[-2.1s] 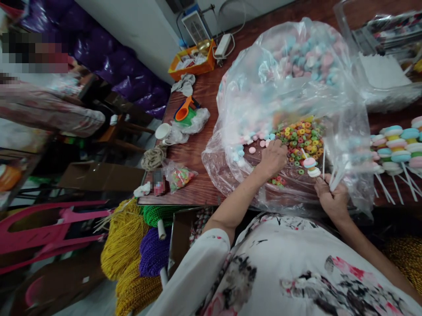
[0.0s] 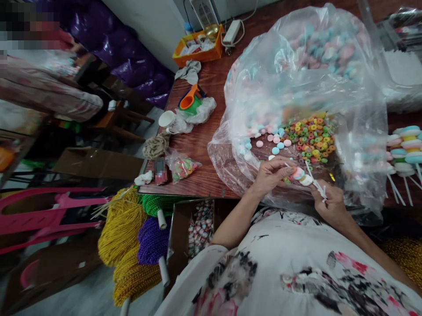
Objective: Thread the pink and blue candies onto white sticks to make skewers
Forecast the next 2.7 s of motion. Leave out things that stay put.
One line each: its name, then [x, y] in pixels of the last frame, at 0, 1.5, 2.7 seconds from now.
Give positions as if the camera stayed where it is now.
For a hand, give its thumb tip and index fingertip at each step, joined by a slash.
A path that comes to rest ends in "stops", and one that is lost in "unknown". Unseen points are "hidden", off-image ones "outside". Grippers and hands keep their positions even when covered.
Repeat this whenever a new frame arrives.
white stick threaded with candies: [303, 177] [312, 170] [311, 171]
bunch of white sticks: [320, 189] [334, 177] [332, 179]
small orange candy ring: [294, 171] [305, 161] [304, 162]
left hand: [294, 169]/[295, 168] [269, 140]/[270, 135] [271, 142]/[273, 141]
right hand: [314, 193]/[306, 185] [318, 181]/[315, 181] [317, 181]/[315, 182]

